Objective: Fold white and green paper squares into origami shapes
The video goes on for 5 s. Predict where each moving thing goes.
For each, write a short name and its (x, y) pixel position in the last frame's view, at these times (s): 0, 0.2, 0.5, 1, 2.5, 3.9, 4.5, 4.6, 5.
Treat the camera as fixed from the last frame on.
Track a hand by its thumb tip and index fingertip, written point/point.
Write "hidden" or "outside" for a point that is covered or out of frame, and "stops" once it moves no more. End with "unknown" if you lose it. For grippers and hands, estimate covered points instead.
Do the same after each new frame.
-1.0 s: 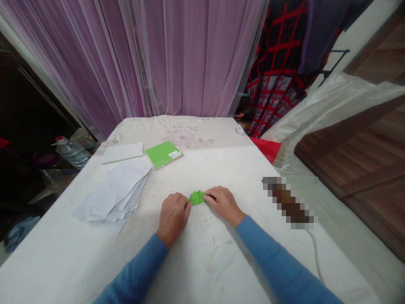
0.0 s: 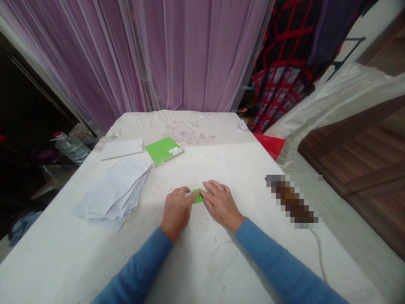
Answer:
left hand: (189, 200)/(198, 192) (189, 200)/(199, 192) (186, 202)/(198, 194) (200, 201)/(197, 197) (191, 199)/(193, 200) (189, 192)/(187, 195) (190, 196)/(191, 196) (193, 197)/(193, 195) (195, 201)/(198, 193)
right hand: (204, 198)/(198, 191) (202, 206)/(199, 191) (206, 209)/(203, 194) (211, 205)/(214, 189) (210, 198)/(201, 196) (200, 189)/(203, 197) (200, 193)/(202, 193) (201, 193)/(202, 193) (200, 194)/(197, 190)

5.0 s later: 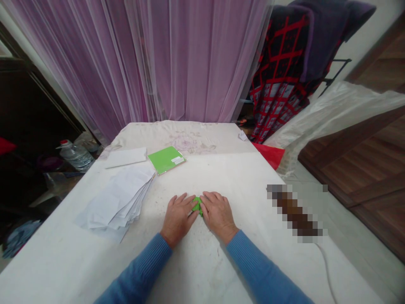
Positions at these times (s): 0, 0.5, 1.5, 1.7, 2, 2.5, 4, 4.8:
green origami paper square: (197, 204) (198, 204) (198, 200) (201, 194) (200, 196) (199, 197) (197, 192) (194, 193)
left hand: (197, 211)/(200, 203) (196, 212)/(201, 199) (197, 209)/(198, 198) (194, 197)/(196, 192) (196, 192)/(199, 191) (193, 191)/(197, 193) (184, 189)/(186, 190) (181, 189)/(181, 189)
right hand: (203, 204)/(199, 199) (201, 203)/(199, 195) (205, 199)/(201, 198) (207, 194)/(201, 195) (205, 193)/(199, 191) (206, 192)/(203, 196) (214, 194)/(207, 187) (212, 196)/(212, 201)

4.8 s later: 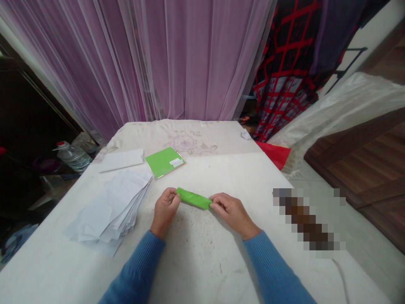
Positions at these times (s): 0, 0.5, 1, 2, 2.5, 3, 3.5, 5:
green origami paper square: (194, 199) (194, 201) (194, 205) (196, 203) (198, 203) (199, 203) (197, 202) (203, 201)
left hand: (179, 195)/(179, 196) (180, 196)/(182, 193) (179, 200)/(182, 197) (180, 203)/(183, 201) (183, 205)/(186, 206) (189, 206)/(193, 198) (189, 205)/(193, 198) (196, 205)/(196, 203)
right hand: (213, 203)/(214, 208) (213, 203)/(211, 199) (211, 207)/(206, 209) (212, 198)/(208, 197) (214, 201)/(208, 202) (211, 200)/(208, 202) (208, 206)/(202, 203) (210, 202)/(205, 201)

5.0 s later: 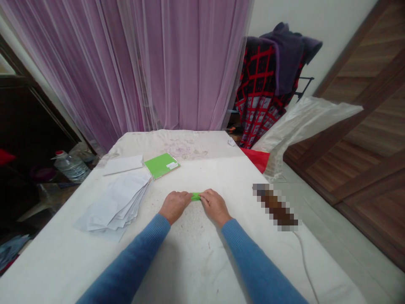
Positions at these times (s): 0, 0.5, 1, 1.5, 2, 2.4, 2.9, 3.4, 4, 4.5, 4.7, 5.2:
left hand: (189, 200)/(190, 199) (190, 197)/(188, 198) (185, 199)/(187, 200) (184, 210)/(189, 200) (181, 210)/(185, 200) (173, 202)/(176, 198) (178, 200)/(175, 186) (175, 203)/(178, 199) (175, 206)/(179, 192) (175, 205)/(178, 194) (174, 204)/(178, 194) (180, 205)/(183, 205)
right hand: (202, 197)/(198, 197) (196, 197)/(197, 196) (200, 198)/(198, 199) (195, 208)/(194, 196) (192, 211)/(193, 196) (198, 209)/(201, 195) (205, 202)/(207, 189) (211, 204)/(204, 197) (207, 203)/(203, 200) stops

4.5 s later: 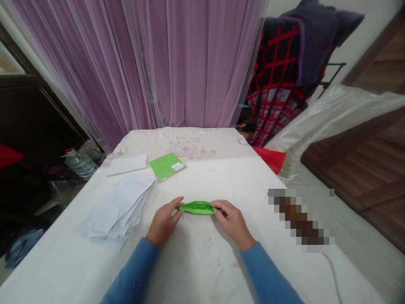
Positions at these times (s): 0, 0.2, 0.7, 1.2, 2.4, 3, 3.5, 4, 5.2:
green origami paper square: (197, 207) (198, 206) (200, 205) (200, 206) (198, 206) (199, 206) (201, 207) (201, 207) (204, 195)
left hand: (180, 210)/(183, 198) (179, 209)/(183, 199) (185, 212)/(189, 210) (187, 211)/(188, 212) (192, 215)/(196, 203) (192, 204)/(194, 206) (194, 204)/(195, 205) (194, 204)/(195, 206) (194, 202)/(193, 190)
right hand: (216, 209)/(210, 206) (215, 210)/(209, 204) (213, 211)/(210, 205) (212, 208)/(208, 204) (209, 205)/(205, 204) (208, 203)/(204, 205) (209, 204)/(206, 205) (209, 204)/(206, 206) (217, 192)/(214, 189)

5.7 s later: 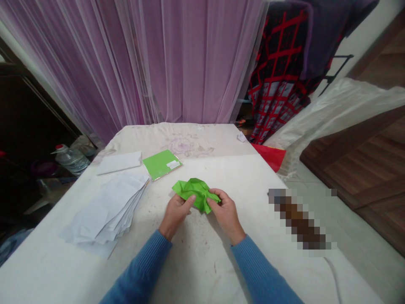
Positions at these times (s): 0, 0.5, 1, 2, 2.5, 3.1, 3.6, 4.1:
green origami paper square: (197, 194) (197, 197) (197, 206) (197, 206) (201, 206) (196, 206) (202, 205) (196, 206)
left hand: (196, 196)/(194, 196) (190, 193)/(189, 192) (191, 199)/(192, 200) (180, 201)/(186, 187) (191, 214)/(191, 195) (190, 203)/(187, 197) (203, 199)/(197, 187) (191, 222)/(181, 196)
right hand: (207, 199)/(208, 192) (214, 194)/(213, 194) (208, 193)/(205, 190) (216, 200)/(217, 191) (186, 195)/(183, 183) (207, 199)/(207, 187) (208, 200)/(206, 188) (215, 210)/(213, 195)

